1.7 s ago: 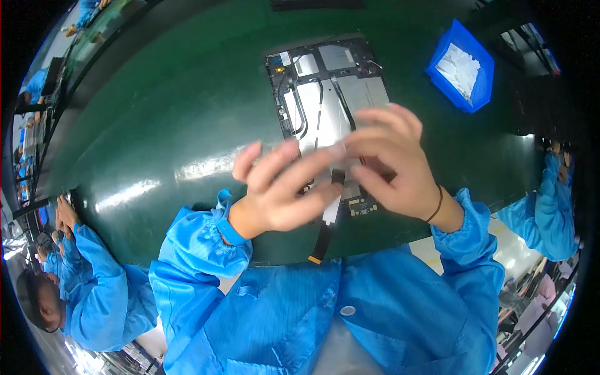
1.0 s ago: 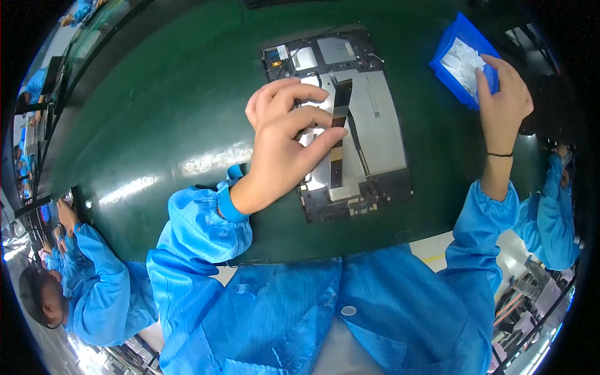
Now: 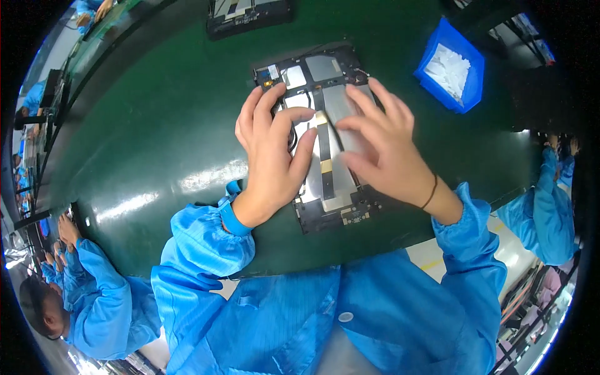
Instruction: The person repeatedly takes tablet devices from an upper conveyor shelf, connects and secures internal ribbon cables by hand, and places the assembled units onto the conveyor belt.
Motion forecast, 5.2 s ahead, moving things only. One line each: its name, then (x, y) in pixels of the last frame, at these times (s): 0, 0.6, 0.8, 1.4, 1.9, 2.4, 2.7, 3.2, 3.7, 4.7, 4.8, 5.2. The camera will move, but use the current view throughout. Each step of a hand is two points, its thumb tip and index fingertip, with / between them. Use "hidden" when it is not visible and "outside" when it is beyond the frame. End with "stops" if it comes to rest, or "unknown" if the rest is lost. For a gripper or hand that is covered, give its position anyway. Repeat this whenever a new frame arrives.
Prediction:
narrow black ribbon cable: (337, 139) (337, 139) (346, 142) (366, 168) (361, 231) (364, 235) (366, 236) (368, 190) (357, 142) stops
left hand: (308, 134)/(309, 112) (337, 159)/(324, 152) (341, 166)/(333, 155) (352, 186)/(351, 180) (349, 207)/(361, 203) (353, 209)/(366, 205) (352, 214)/(366, 208) (358, 187)/(365, 186) (353, 146)/(344, 145) stops
right hand: (350, 150)/(347, 128) (398, 168)/(367, 138) (401, 165)/(371, 130) (362, 188)/(354, 123) (372, 192)/(370, 183) (373, 196)/(370, 188) (374, 199)/(371, 192) (449, 82)/(450, 77) (382, 191)/(379, 181) (377, 202)/(376, 193) stops

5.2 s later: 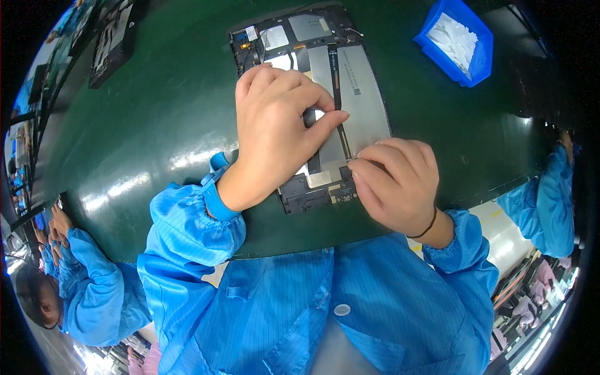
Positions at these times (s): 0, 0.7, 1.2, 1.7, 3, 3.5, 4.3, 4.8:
open tablet chassis: (312, 105) (312, 105) (317, 109) (287, 92) outside stops
open tablet chassis: hidden hidden hidden outside outside outside (395, 87) (422, 78)
wide black ribbon cable: hidden hidden hidden hidden hidden outside outside (394, 125)
left hand: (336, 116)/(324, 109) (334, 112)/(325, 76) (340, 150)/(336, 82) (269, 127)/(217, 83) (313, 78)/(321, 69) (329, 74)/(322, 47) (367, 183)/(336, 97) (385, 123)/(397, 118)
right hand: (361, 175)/(360, 165) (356, 179)/(353, 151) (371, 126)/(377, 64) (356, 118)/(367, 67) outside unknown

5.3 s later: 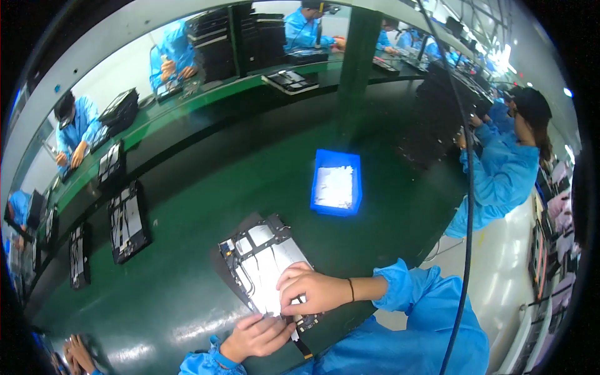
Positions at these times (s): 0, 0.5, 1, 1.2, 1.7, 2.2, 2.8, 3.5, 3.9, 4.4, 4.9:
wide black ribbon cable: (296, 337) (295, 340) (277, 274) (279, 283) stops
narrow black ribbon cable: (275, 286) (275, 286) (275, 286) (275, 286) (275, 286) (292, 286) (315, 326) (283, 280) (293, 274) stops
left hand: (282, 328)/(292, 325) (281, 331)/(294, 328) (276, 279)/(269, 276) (276, 279)/(269, 278) (278, 277)/(269, 264) (297, 291)/(290, 280) (309, 324)/(317, 316) (290, 278)/(282, 278) (298, 275)/(289, 274) (298, 275)/(291, 275) (296, 280)/(288, 280)
right hand: (288, 313)/(288, 311) (282, 312)/(287, 307) (347, 178)/(344, 166) (322, 272)/(310, 270) (310, 292)/(291, 283) (315, 291)/(315, 285) (315, 297)/(318, 294) (319, 301)/(313, 297) (325, 300)/(319, 296) stops

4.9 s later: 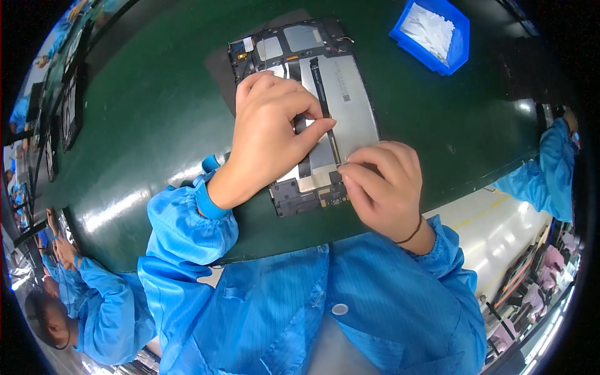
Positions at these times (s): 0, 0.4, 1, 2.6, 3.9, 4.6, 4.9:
open tablet chassis: (306, 114) (306, 114) (310, 108) outside stops
narrow black ribbon cable: (326, 114) (337, 103) outside stops
left hand: (323, 124)/(312, 120) (331, 117)/(323, 112) (322, 111)/(292, 57) (300, 136)/(310, 130) (327, 158)/(337, 147) (335, 150)/(344, 141) (337, 148)/(346, 140)
right hand: (352, 176)/(351, 168) (356, 175)/(354, 164) (343, 197)/(337, 156) (231, 88)/(220, 84) (310, 162)/(278, 140) (319, 156)/(287, 134) (323, 153)/(291, 131)

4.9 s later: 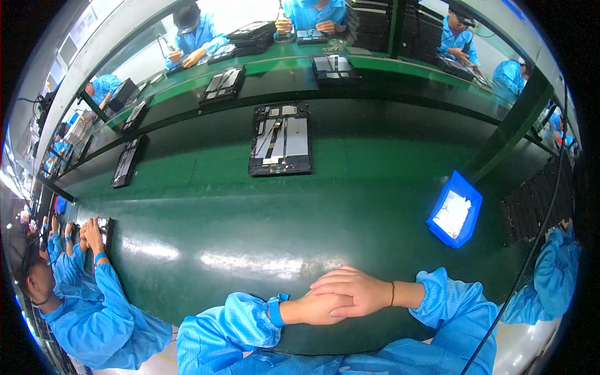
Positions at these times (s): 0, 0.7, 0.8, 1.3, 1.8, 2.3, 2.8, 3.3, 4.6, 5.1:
left hand: (346, 312)/(356, 306) (354, 311)/(362, 304) (355, 310)/(364, 303) (358, 308)/(366, 302) (360, 308)/(367, 302) (363, 307)/(372, 301) (368, 304)/(375, 297) stops

